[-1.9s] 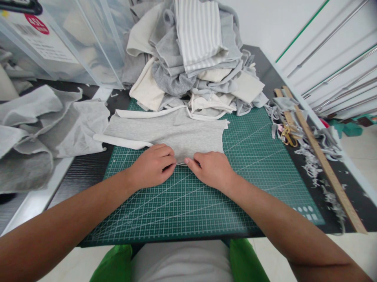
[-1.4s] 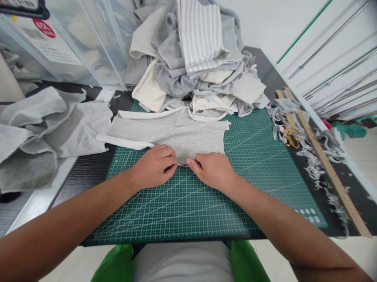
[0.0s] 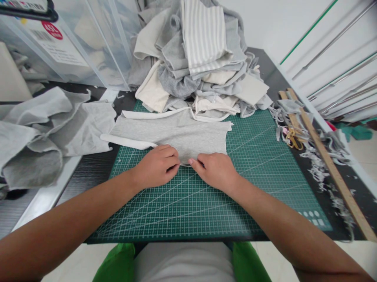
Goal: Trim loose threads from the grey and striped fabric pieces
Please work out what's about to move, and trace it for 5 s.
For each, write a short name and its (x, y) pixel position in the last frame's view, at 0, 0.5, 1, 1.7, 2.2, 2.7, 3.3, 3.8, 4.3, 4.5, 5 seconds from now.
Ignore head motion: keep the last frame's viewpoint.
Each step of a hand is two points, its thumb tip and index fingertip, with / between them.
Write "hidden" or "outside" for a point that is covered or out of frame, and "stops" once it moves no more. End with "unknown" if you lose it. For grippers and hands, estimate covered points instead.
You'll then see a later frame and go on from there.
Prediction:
small thread snips: (188, 164) (187, 162) (188, 163) (196, 169) (202, 169) (196, 163) (188, 156) (185, 159) (193, 166) stops
left hand: (179, 164)/(179, 168) (179, 164)/(179, 167) (180, 164)/(182, 165) (178, 168)/(182, 169) (177, 174)/(185, 169) (176, 179)/(186, 170) (177, 184)/(182, 173) (183, 192)/(187, 173) stops
right hand: (191, 159)/(201, 167) (189, 158)/(199, 165) (190, 159)/(200, 166) (189, 170)/(200, 169) (193, 167)/(203, 170) (200, 158)/(214, 170) (189, 147)/(195, 165) (187, 152)/(193, 169) (193, 160)/(207, 168) stops

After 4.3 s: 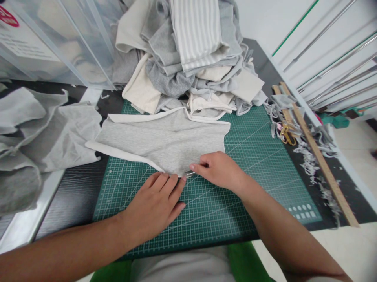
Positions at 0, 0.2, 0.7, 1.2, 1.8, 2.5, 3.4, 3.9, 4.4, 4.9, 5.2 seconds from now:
small thread snips: (191, 172) (191, 172) (190, 173) (188, 175) (188, 176) (183, 176) stops
right hand: (191, 165)/(206, 173) (190, 166)/(204, 174) (190, 167)/(203, 173) (189, 166)/(201, 173) (187, 168)/(201, 173) (185, 168)/(199, 171) stops

